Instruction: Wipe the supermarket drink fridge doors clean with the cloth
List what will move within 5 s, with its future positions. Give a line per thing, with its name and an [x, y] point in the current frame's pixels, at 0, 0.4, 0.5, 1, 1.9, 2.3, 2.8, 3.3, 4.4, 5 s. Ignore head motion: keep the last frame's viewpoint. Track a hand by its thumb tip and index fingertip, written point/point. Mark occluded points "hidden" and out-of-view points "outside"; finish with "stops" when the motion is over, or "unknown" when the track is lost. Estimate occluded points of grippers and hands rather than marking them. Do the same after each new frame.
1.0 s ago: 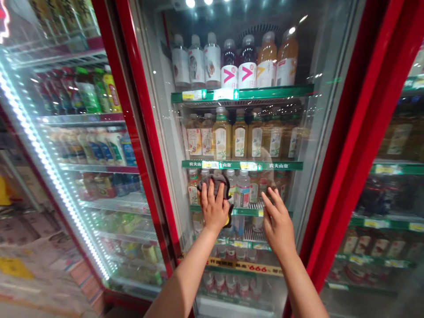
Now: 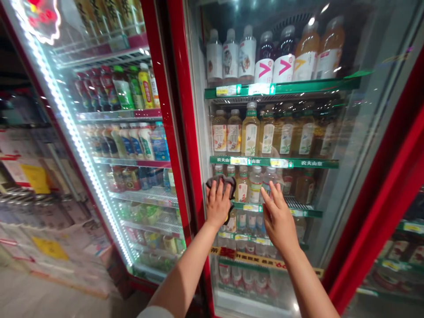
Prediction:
dark gray and yellow cloth: [221, 192] [207, 190] [208, 193] [201, 197] [206, 166] [217, 167] [239, 191] [260, 194] [277, 193] [304, 201]
left hand: [225, 195]/[229, 181] [212, 196]/[216, 182] [212, 197]/[216, 184] [206, 200]/[206, 186] [215, 178]/[214, 162] [226, 177]/[224, 161] [231, 200]/[236, 183] [222, 199]/[221, 183] [224, 197]/[221, 182] [259, 205]/[271, 192]
right hand: [267, 206]/[260, 186] [255, 207]/[246, 189] [252, 207]/[243, 189] [243, 209]/[234, 192] [241, 206]/[232, 190] [259, 205]/[252, 189] [244, 196]/[241, 178] [252, 200]/[246, 188] [272, 204]/[262, 192] [292, 207]/[289, 194]

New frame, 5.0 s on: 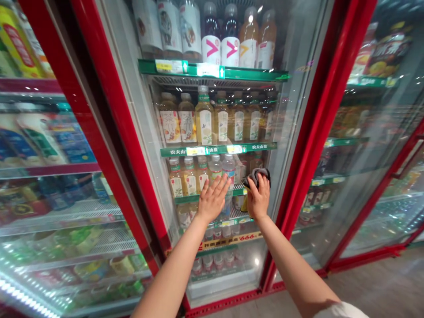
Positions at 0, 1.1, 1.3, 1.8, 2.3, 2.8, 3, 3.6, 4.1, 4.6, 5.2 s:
dark gray and yellow cloth: [256, 183] [274, 197] [277, 186] [275, 200] [264, 212] [251, 210] [259, 206] [230, 205] [208, 213] [185, 217] [184, 236]
left hand: [221, 196]/[230, 181] [237, 192]/[247, 180] [237, 193]/[247, 180] [238, 193]/[247, 180] [238, 193]/[248, 181] [226, 210]/[239, 197] [213, 221]/[224, 207] [191, 230]/[193, 211] [169, 244]/[175, 222] [155, 259]/[161, 234] [150, 270]/[155, 245]
right hand: [248, 191]/[245, 179] [271, 193]/[279, 180] [272, 186]/[280, 173] [271, 196]/[280, 185] [259, 210]/[267, 197] [251, 217]/[246, 200] [252, 214]/[249, 196] [224, 212]/[218, 197] [204, 222]/[193, 209] [181, 228]/[165, 218] [173, 244]/[156, 243]

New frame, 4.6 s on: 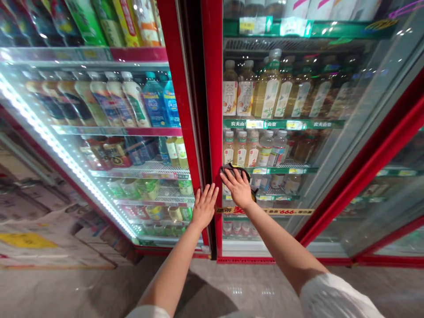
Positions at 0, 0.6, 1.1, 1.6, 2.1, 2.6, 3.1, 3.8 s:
dark gray and yellow cloth: [237, 178] [235, 193] [234, 202] [237, 199] [250, 199] [275, 196] [303, 192] [304, 204]
left hand: [211, 205]/[217, 188] [209, 212]/[214, 195] [208, 216]/[212, 198] [216, 212]/[221, 195] [229, 207]/[237, 191] [248, 204]/[260, 190] [269, 201]/[284, 189] [271, 199]/[286, 187]
right hand: [233, 186]/[222, 176] [225, 198]/[213, 194] [220, 208]/[214, 205] [234, 204]/[223, 198] [246, 203]/[237, 195] [273, 198]/[266, 186] [299, 196]/[305, 181] [308, 200]/[325, 188]

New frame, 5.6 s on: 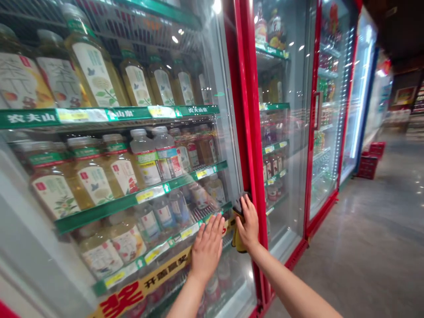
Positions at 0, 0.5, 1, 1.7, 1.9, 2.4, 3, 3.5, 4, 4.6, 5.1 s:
dark gray and yellow cloth: [242, 221] [242, 225] [232, 207] [219, 200] [205, 221] [187, 240] [178, 253] [153, 260] [121, 280] [55, 304] outside
left hand: [221, 239]/[224, 220] [226, 239]/[228, 219] [194, 247]/[190, 224] [185, 257]/[175, 230] [182, 259]/[173, 232] [144, 285]/[138, 257] [118, 312]/[106, 281] outside/[76, 306] outside outside outside
right hand: [238, 216]/[241, 199] [237, 220]/[236, 206] [223, 208]/[219, 194] [208, 205]/[203, 188] [197, 227]/[187, 215] [182, 245]/[164, 237] [166, 258]/[138, 255] [137, 271]/[106, 268] [107, 291]/[69, 292] outside outside

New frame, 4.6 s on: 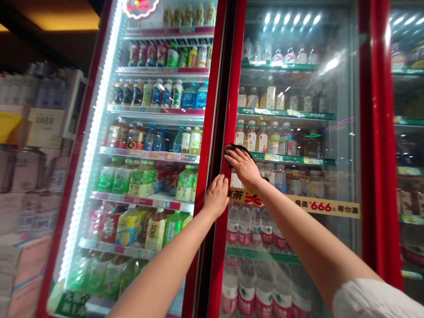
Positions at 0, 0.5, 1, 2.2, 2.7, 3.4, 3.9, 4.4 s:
dark gray and yellow cloth: [239, 162] [237, 169] [250, 180] [286, 191] [309, 191] [336, 205] [353, 212] [353, 219]
left hand: [226, 196]/[228, 180] [223, 203]/[227, 188] [228, 204]/[229, 186] [260, 203]/[263, 184] [284, 201]/[286, 181] [306, 213]/[308, 190] [308, 222]/[323, 197] [306, 221]/[324, 197]
right hand: [235, 166]/[224, 158] [231, 176]/[221, 168] [244, 187]/[233, 176] [284, 192]/[272, 178] [305, 190]/[294, 174] [325, 199]/[322, 180] [342, 201]/[345, 184] [345, 208]/[348, 190]

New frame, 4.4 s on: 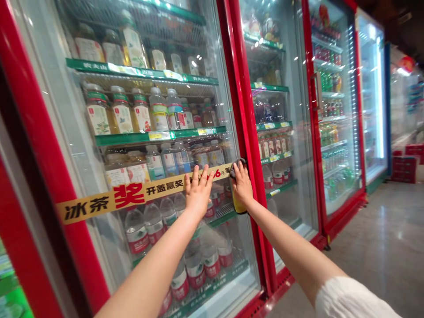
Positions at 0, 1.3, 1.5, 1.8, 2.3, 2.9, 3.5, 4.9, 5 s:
dark gray and yellow cloth: [239, 183] [218, 185] [224, 197] [207, 195] [197, 203] [189, 217] [174, 211] [108, 227] [106, 223]
left hand: [207, 202]/[215, 174] [190, 219]/[196, 191] [183, 222]/[191, 195] [175, 224]/[181, 196] [164, 237]/[169, 205] [137, 249]/[142, 214] [118, 262]/[121, 224] [96, 307]/[104, 272] [97, 308]/[104, 274]
right hand: [234, 175]/[233, 159] [220, 189]/[206, 177] [223, 195]/[206, 186] [206, 199]/[190, 187] [196, 206]/[178, 197] [182, 219]/[164, 209] [167, 215]/[146, 202] [96, 246]/[68, 250] [94, 244]/[68, 245]

